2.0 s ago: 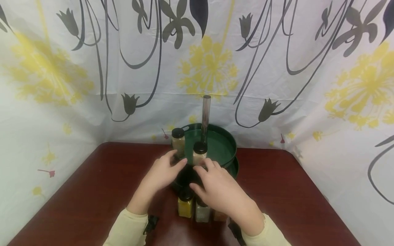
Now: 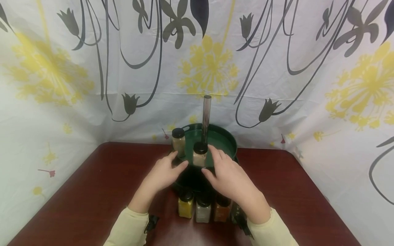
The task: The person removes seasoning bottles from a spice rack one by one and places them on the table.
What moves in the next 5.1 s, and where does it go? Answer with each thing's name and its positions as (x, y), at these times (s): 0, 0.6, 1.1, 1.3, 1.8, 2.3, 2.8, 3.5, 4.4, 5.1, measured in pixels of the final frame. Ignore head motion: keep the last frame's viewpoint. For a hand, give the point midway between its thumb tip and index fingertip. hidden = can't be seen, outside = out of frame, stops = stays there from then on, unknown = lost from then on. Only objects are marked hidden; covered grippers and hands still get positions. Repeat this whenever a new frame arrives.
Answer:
white seasoning bottle with black cap: (200, 154) (204, 156) (207, 156) (208, 156) (208, 155) (208, 154) (207, 155) (217, 158) (240, 161) (243, 165)
right hand: (209, 157) (205, 154) (208, 154) (210, 153) (211, 154) (211, 153) (211, 154) (220, 155) (241, 158) (243, 161)

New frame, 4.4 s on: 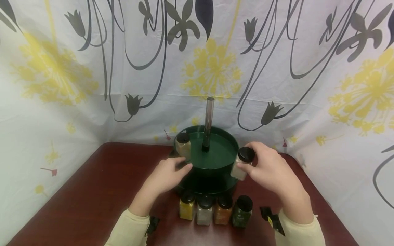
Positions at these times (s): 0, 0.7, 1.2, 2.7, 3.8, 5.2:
white seasoning bottle with black cap: (243, 163) (246, 168) (242, 167) (171, 191) (170, 212) (170, 212)
tan seasoning bottle with black cap: (183, 146) (183, 146) (183, 146) (183, 146) (183, 146) (192, 147)
left hand: (192, 162) (192, 161) (189, 155) (181, 149) (180, 150) (206, 175)
right hand: (243, 160) (246, 164) (243, 164) (174, 187) (182, 186) (190, 146)

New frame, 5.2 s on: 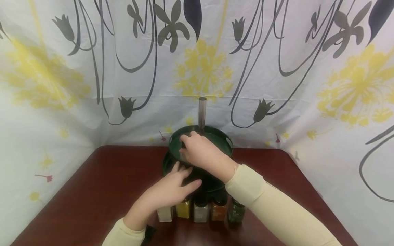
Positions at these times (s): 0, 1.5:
tan seasoning bottle with black cap: (185, 147) (142, 193)
left hand: (200, 173) (138, 163)
right hand: (184, 146) (141, 185)

